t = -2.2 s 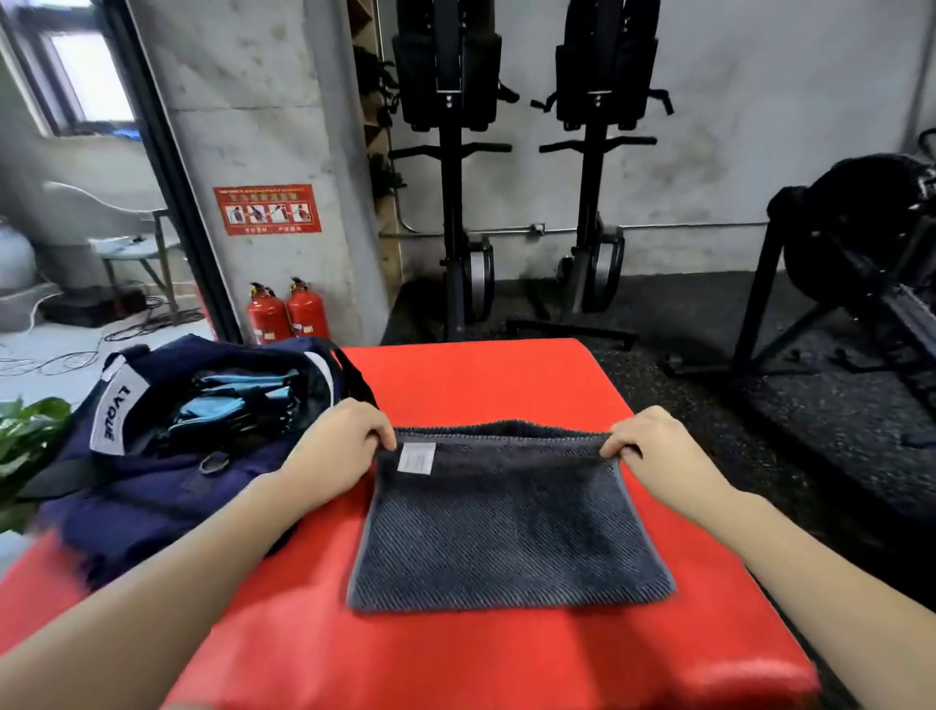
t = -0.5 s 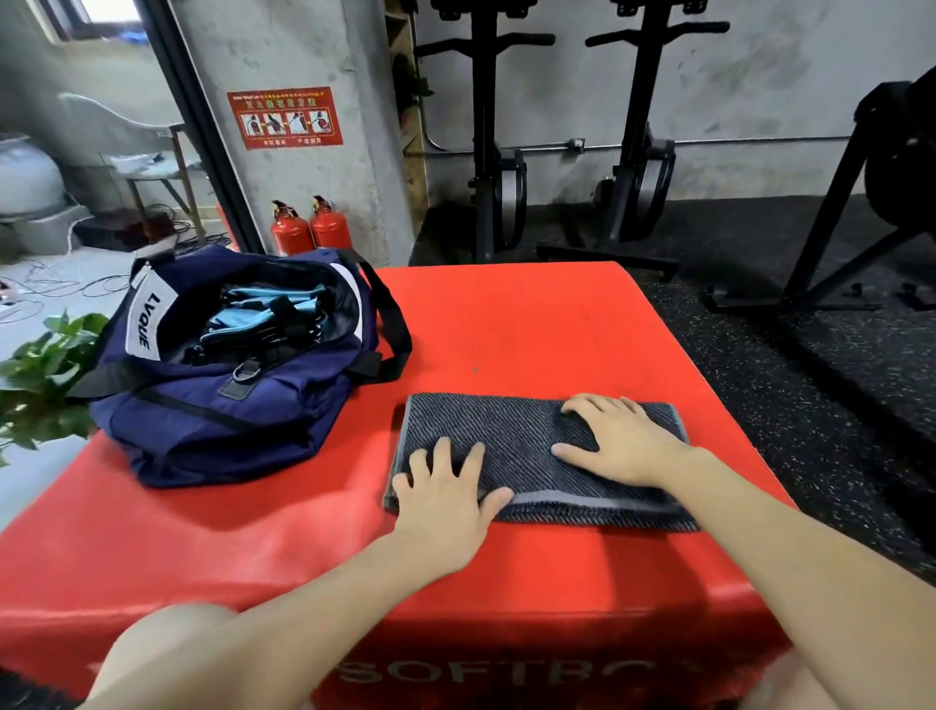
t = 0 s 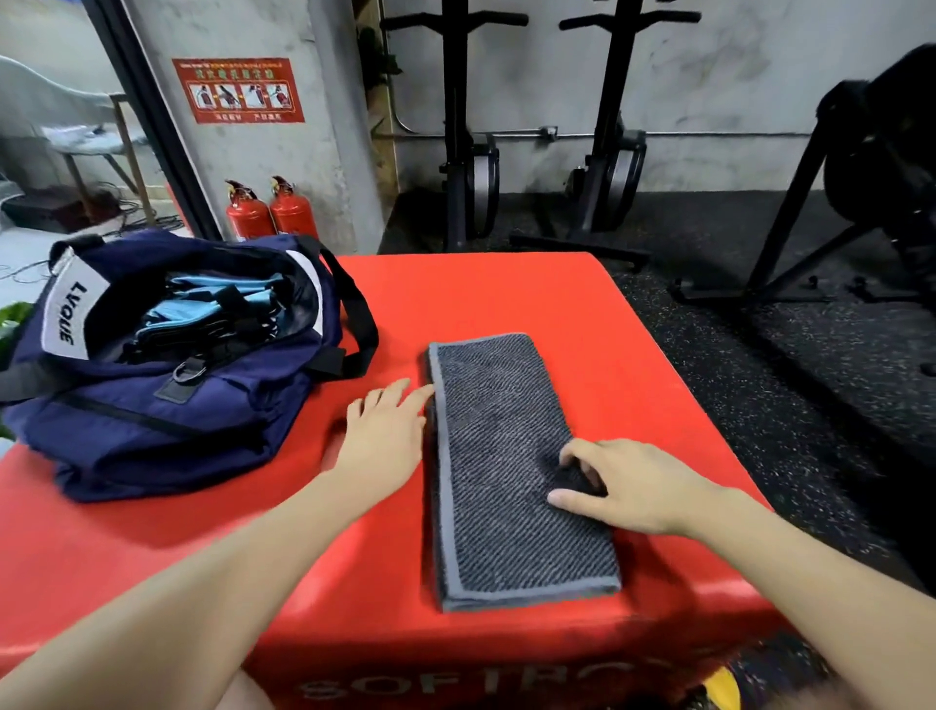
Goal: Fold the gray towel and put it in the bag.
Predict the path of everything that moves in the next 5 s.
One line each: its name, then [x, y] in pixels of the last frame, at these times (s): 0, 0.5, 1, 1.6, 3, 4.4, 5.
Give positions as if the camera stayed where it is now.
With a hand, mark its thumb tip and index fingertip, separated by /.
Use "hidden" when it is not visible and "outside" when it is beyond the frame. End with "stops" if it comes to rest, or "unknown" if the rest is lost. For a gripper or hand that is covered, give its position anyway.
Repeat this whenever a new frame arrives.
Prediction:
gray towel: [512, 461] [505, 463] [506, 476] [523, 513] [518, 500] [509, 499] [489, 453]
left hand: [416, 416]/[428, 381] [484, 504]/[500, 468] [496, 598]/[503, 546] [477, 622]/[492, 602] [492, 427]/[496, 409] [465, 483]/[450, 444] [457, 470]/[464, 434]
right hand: [553, 496]/[565, 469] [541, 590]/[539, 536] [562, 609]/[555, 593] [599, 638]/[597, 612] [531, 417]/[539, 422] [538, 501]/[538, 474] [529, 443]/[512, 404]

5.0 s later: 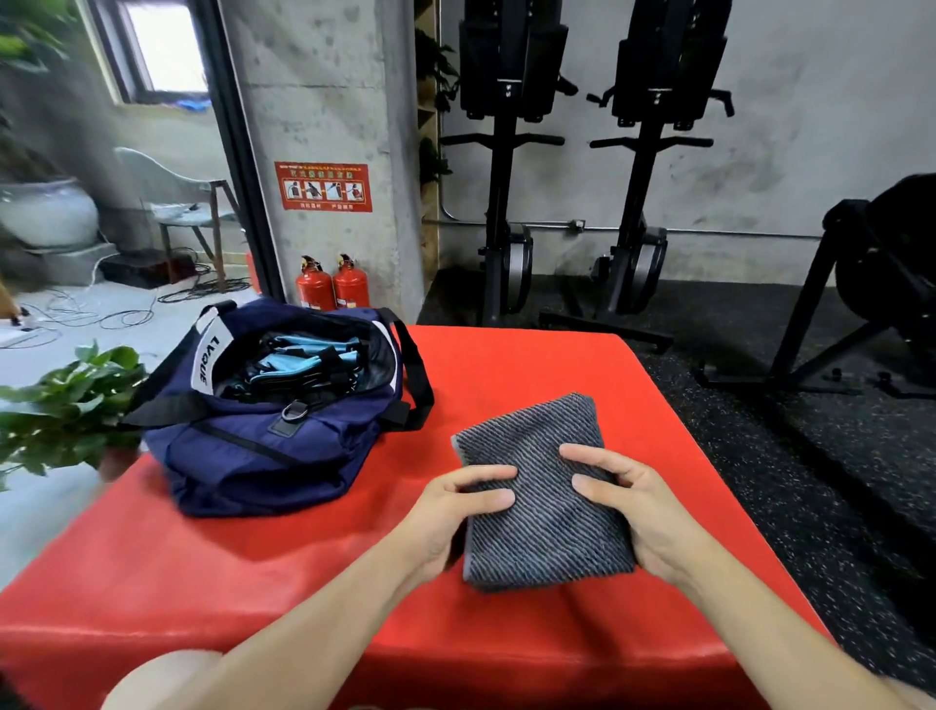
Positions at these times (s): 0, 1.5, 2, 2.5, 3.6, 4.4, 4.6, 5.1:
gray towel: [541, 495] [287, 346] [301, 304] [446, 335] [544, 460] [530, 455] [534, 454] [535, 445]
navy duffel bag: [278, 405] [266, 397] [267, 371] [416, 427] [526, 521] [514, 561] [515, 569] [518, 569]
left hand: [515, 507]/[519, 478] [281, 342]/[247, 328] [279, 304]/[243, 271] [417, 341]/[363, 300] [558, 447]/[542, 457] [539, 598]/[516, 475] [526, 575]/[511, 471] [535, 511]/[466, 478]
right hand: [575, 489]/[561, 456] [306, 325]/[354, 340] [312, 279]/[386, 286] [466, 302]/[539, 295] [564, 367]/[602, 350] [533, 502]/[525, 471] [516, 492]/[528, 483] [557, 489]/[617, 500]

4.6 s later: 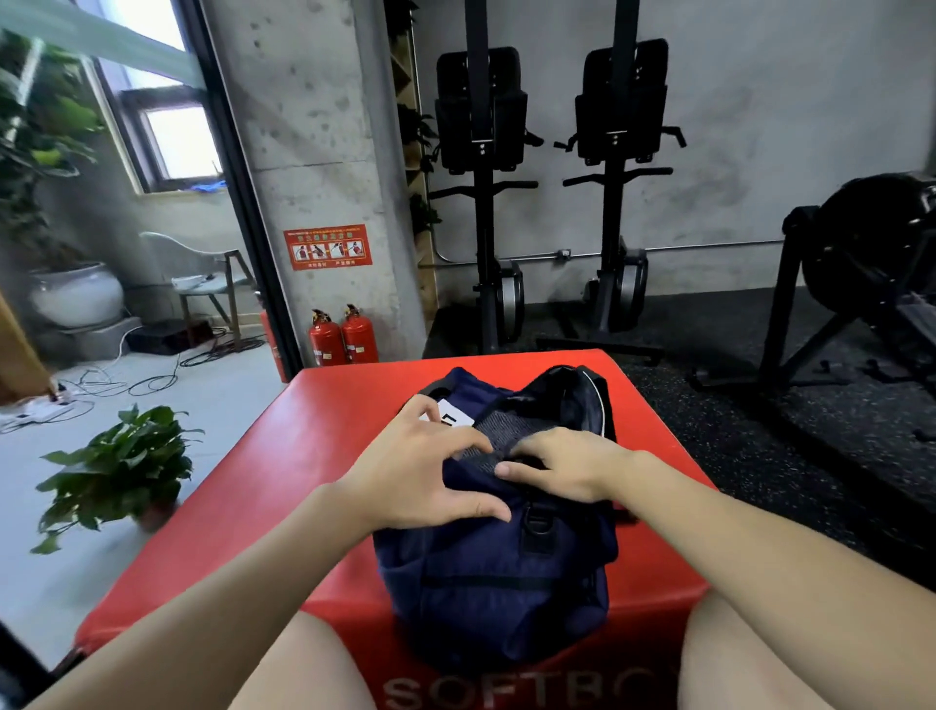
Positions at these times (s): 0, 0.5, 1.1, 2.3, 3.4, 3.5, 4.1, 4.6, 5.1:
gray towel: [509, 436] [506, 426] [492, 430] [459, 426] [479, 450] [475, 448] [455, 446] [449, 439] [441, 437]
navy duffel bag: [497, 515] [503, 506] [493, 510] [456, 494] [466, 506] [456, 505] [458, 506] [455, 497] [442, 479]
left hand: [502, 514]/[490, 448] [505, 468]/[459, 459] [489, 458]/[433, 430] [448, 344]/[411, 366] [472, 435]/[478, 394] [465, 434]/[474, 390] [496, 444]/[499, 420] [506, 435]/[489, 414] [598, 439]/[599, 423]
right hand: [498, 466]/[514, 468] [520, 453]/[574, 464] [513, 418]/[564, 435] [492, 378]/[525, 414] [494, 450]/[521, 431] [496, 449]/[517, 447] [525, 402]/[519, 401] [529, 424]/[525, 405] [609, 462]/[610, 454]

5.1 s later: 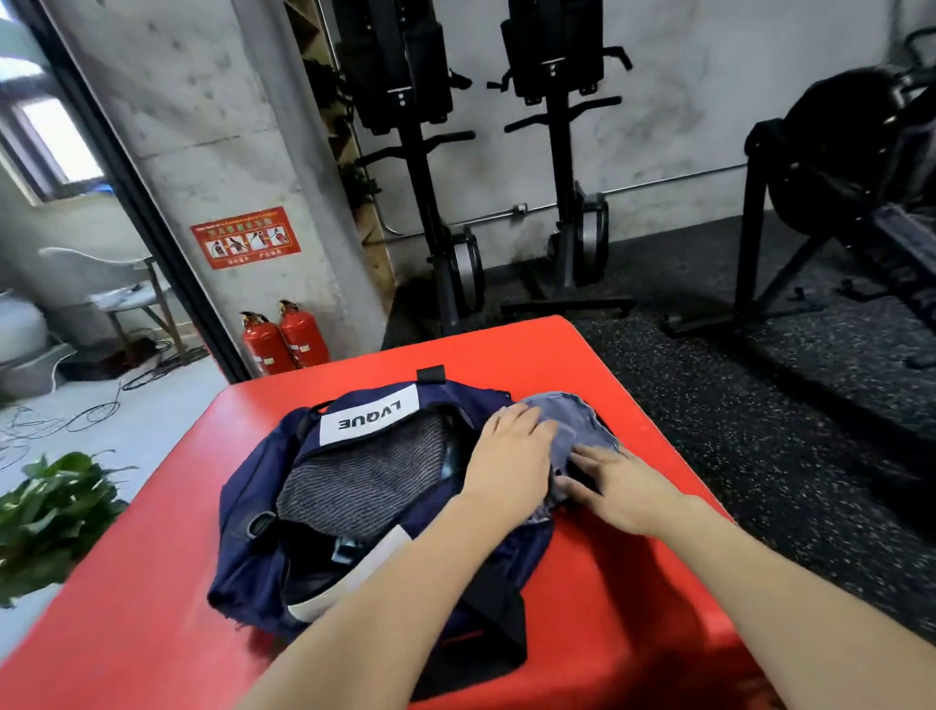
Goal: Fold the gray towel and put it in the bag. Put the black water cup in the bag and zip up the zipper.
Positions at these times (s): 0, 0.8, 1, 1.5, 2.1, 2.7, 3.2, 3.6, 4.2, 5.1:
black water cup: hidden hidden hidden outside outside outside outside [608, 477] [521, 466] [543, 477]
left hand: [545, 448]/[547, 424] [509, 526]/[507, 479] [569, 513]/[565, 462] outside outside outside outside [600, 491]/[601, 390] [523, 475]/[506, 403] [497, 532]/[475, 478]
right hand: [560, 477]/[568, 453] [550, 596]/[602, 598] [605, 533]/[633, 538] outside outside outside outside [603, 514]/[589, 390] [530, 493]/[527, 400] [551, 511]/[557, 425]

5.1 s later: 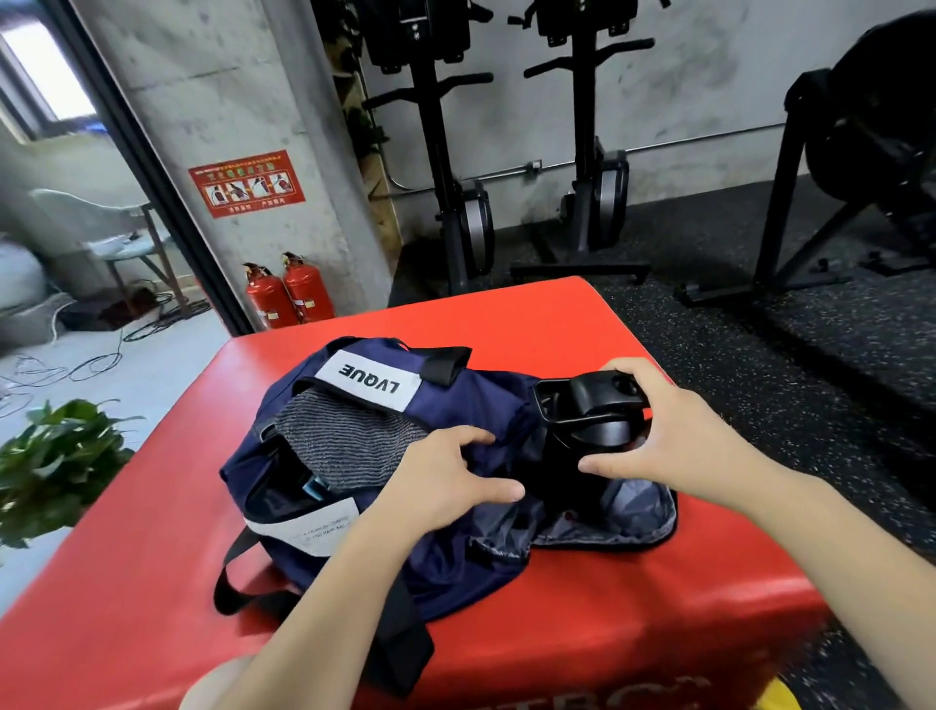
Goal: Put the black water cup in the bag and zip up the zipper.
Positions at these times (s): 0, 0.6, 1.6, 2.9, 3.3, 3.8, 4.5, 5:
navy duffel bag: [395, 476] [392, 469] [408, 414] [382, 427] [374, 436] [381, 444] [383, 449] [357, 453]
black water cup: [588, 436] [574, 433] [458, 392] [443, 421] [443, 403] [451, 411] [491, 409] hidden
left hand: [525, 493]/[500, 436] [506, 458]/[496, 412] [499, 291]/[498, 266] [450, 311]/[451, 283] [436, 313]/[431, 285] [444, 359]/[443, 316] [481, 444]/[478, 350] [446, 458]/[430, 350]
right hand: [586, 473]/[596, 383] [574, 473]/[581, 380] [443, 428]/[444, 347] [451, 461]/[444, 415] [422, 453]/[439, 391] [420, 454]/[444, 392] [510, 430]/[517, 382] [499, 393]/[490, 363]

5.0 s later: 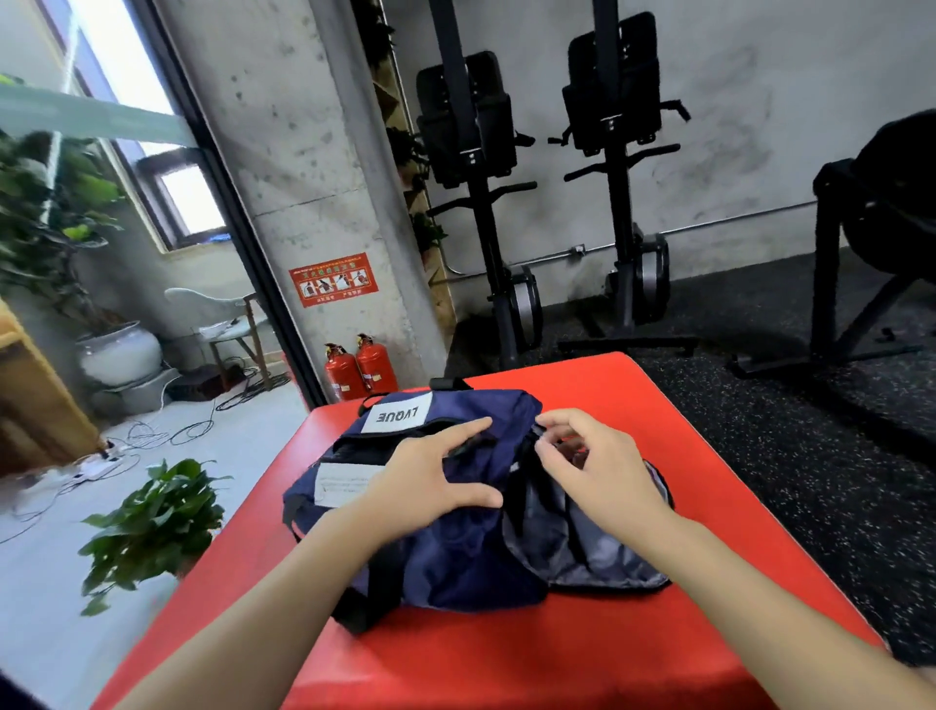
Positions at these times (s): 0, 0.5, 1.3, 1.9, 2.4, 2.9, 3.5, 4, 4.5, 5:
navy duffel bag: [431, 501] [393, 511] [408, 488] [428, 481] [424, 482] [417, 483] [419, 482] [413, 482] [400, 485] [399, 486]
left hand: [504, 502]/[490, 418] [301, 474]/[287, 441] [302, 475]/[308, 455] [311, 481]/[326, 459] [311, 475]/[325, 464] [310, 480]/[318, 464] [306, 484]/[315, 466] [310, 482]/[325, 465] [271, 462]/[276, 433] [273, 463]/[268, 434]
right hand: [543, 451]/[536, 428] [313, 471]/[307, 451] [321, 467]/[318, 462] [338, 466]/[346, 476] [327, 469]/[324, 475] [303, 470]/[324, 479] [318, 486]/[330, 479] [323, 481]/[328, 469] [297, 475]/[315, 456] [296, 459]/[301, 457]

